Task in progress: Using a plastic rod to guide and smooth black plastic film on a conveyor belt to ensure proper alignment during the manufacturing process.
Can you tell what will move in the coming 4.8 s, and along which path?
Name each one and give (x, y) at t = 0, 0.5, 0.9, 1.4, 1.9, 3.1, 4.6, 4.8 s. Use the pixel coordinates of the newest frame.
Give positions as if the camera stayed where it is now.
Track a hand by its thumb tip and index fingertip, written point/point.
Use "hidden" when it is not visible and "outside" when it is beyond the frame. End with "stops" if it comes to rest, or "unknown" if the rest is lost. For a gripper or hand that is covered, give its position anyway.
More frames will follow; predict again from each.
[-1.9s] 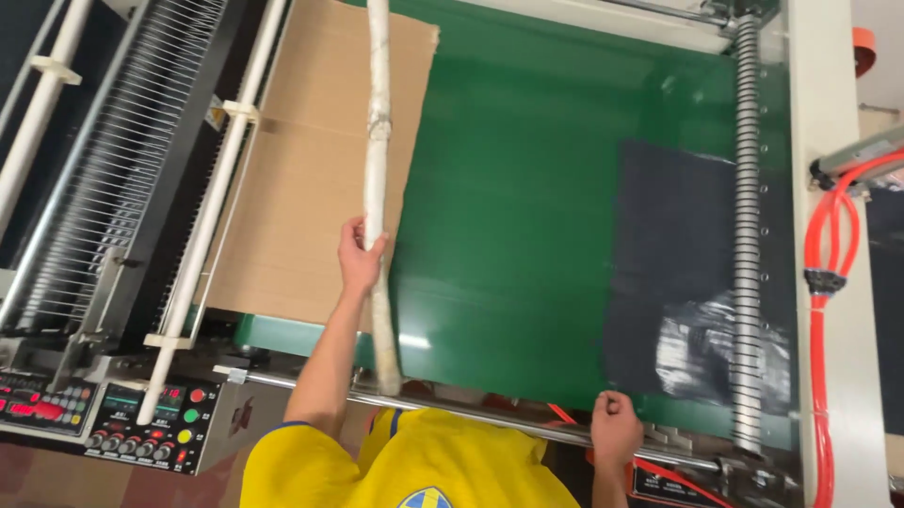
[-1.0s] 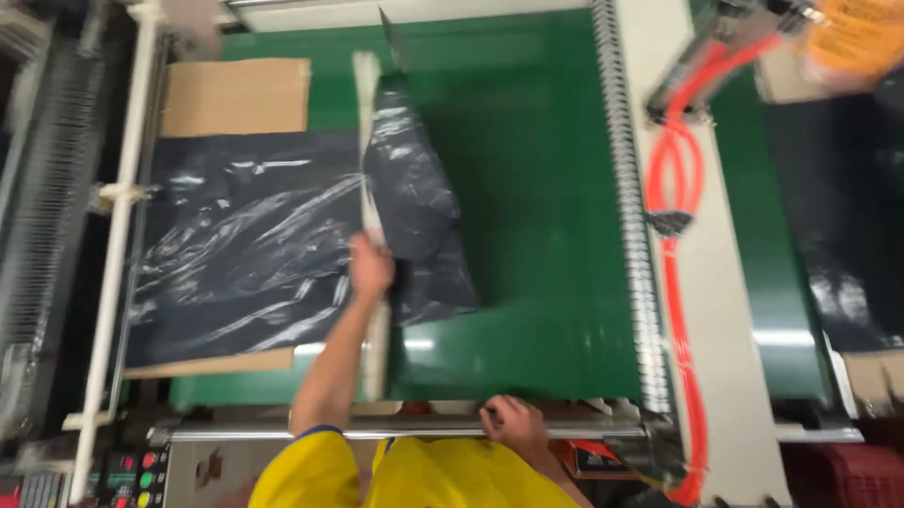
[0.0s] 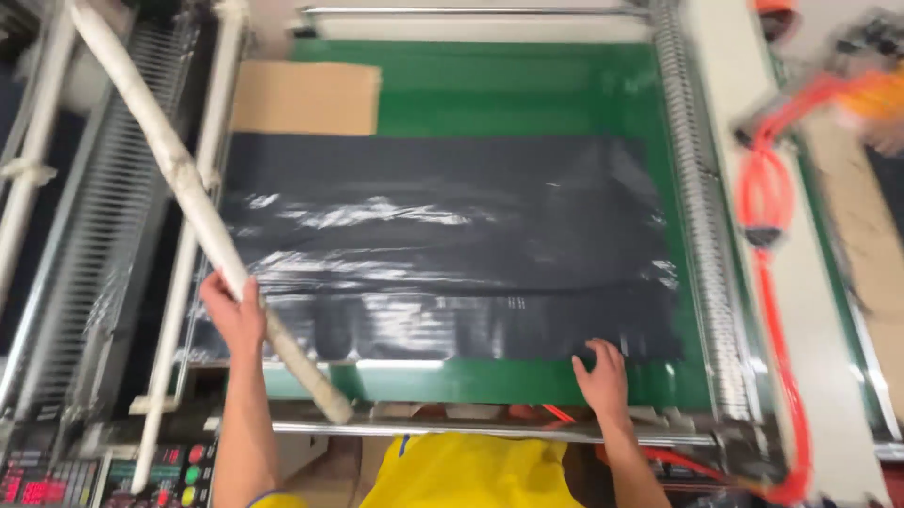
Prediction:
long white plastic rod: (202, 214) (139, 258) (184, 257) (312, 242) (646, 266) (330, 236) (224, 263) (383, 233)
black plastic film sheet: hidden hidden hidden (368, 264) (429, 256) (546, 266) hidden hidden
black plastic film sheet: hidden hidden hidden hidden hidden (337, 250) (487, 264) (487, 264)
black plastic film sheet: hidden hidden hidden hidden hidden hidden (290, 256) (354, 250)
left hand: (254, 281)/(223, 275) (172, 282)/(131, 272) (214, 286)/(178, 278) (332, 267)/(308, 258) (653, 267)/(633, 254) (348, 253)/(327, 244) (250, 278)/(223, 272) (401, 251)/(381, 241)
right hand: (575, 358)/(585, 345) (501, 399)/(501, 392) (549, 410)/(551, 413) (544, 408)/(542, 406) (619, 425)/(617, 427) (500, 419)/(498, 413) (529, 385)/(529, 382) (565, 419)/(564, 413)

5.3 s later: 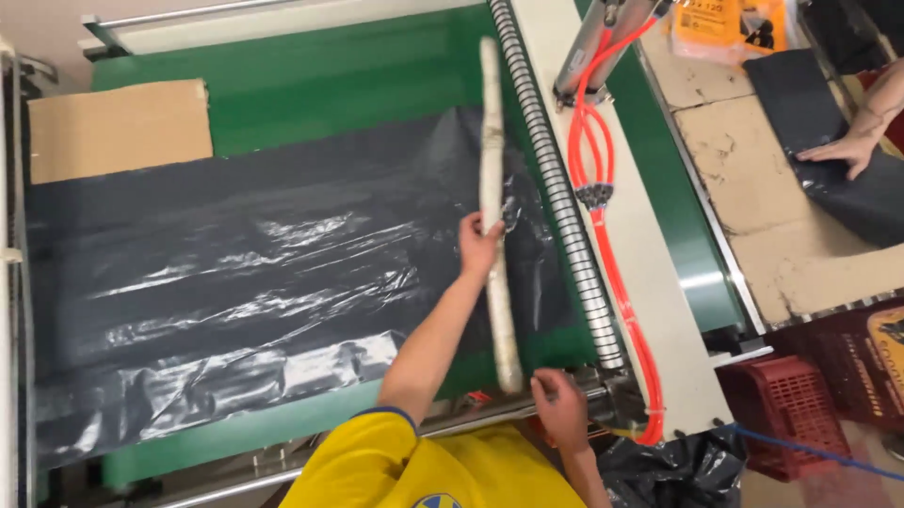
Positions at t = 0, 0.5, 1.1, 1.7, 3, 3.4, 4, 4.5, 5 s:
long white plastic rod: (492, 216) outside (218, 274) (450, 224) (465, 224) (414, 250) outside (268, 283) (474, 214)
black plastic film sheet: (297, 282) (336, 264) (414, 253) hidden hidden hidden hidden hidden hidden
black plastic film sheet: hidden hidden (172, 304) (287, 273) hidden hidden hidden hidden hidden
black plastic film sheet: hidden hidden hidden hidden (264, 279) (287, 284) (313, 291) (406, 269) hidden
black plastic film sheet: hidden hidden hidden hidden hidden hidden hidden (150, 321) (264, 293)
left hand: (496, 221)/(479, 213) (64, 380)/(21, 390) (243, 283)/(218, 281) (457, 239)/(440, 231) (475, 229)/(455, 224) (414, 265)/(398, 255) (8, 452)/outside (282, 280)/(255, 264) (478, 224)/(461, 211)
right hand: (531, 379)/(531, 371) (481, 339)/(497, 311) (461, 405)/(462, 391) (532, 339)/(542, 320) (524, 391)/(525, 373) (512, 362)/(524, 339) (401, 365)/(395, 348) (456, 425)/(453, 409) (501, 397)/(499, 389)

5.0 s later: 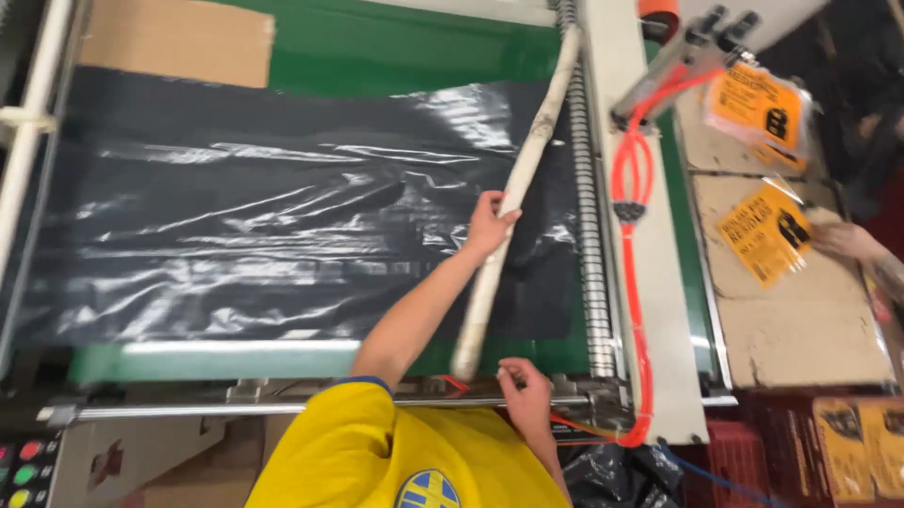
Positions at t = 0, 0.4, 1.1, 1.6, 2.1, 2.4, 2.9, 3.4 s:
long white plastic rod: (511, 202) (148, 230) (196, 220) (528, 214) (210, 191) outside (289, 196) (508, 244)
black plastic film sheet: (304, 219) (340, 245) (340, 245) hidden hidden hidden hidden hidden
black plastic film sheet: hidden hidden (182, 236) (317, 226) (340, 234) (340, 234) (340, 234) hidden
black plastic film sheet: hidden hidden hidden hidden hidden hidden (194, 208) (380, 205)
left hand: (513, 211)/(499, 197) (175, 247)/(144, 239) (212, 222)/(185, 214) (534, 216)/(518, 203) (229, 208)/(200, 192) (8, 226)/outside (276, 197)/(287, 194) (514, 252)/(496, 234)
right hand: (501, 369)/(499, 362) (448, 351)/(455, 322) (409, 386)/(408, 352) (483, 375)/(483, 359) (454, 339)/(456, 333) (350, 356)/(349, 342) (477, 368)/(476, 367) (510, 349)/(539, 315)

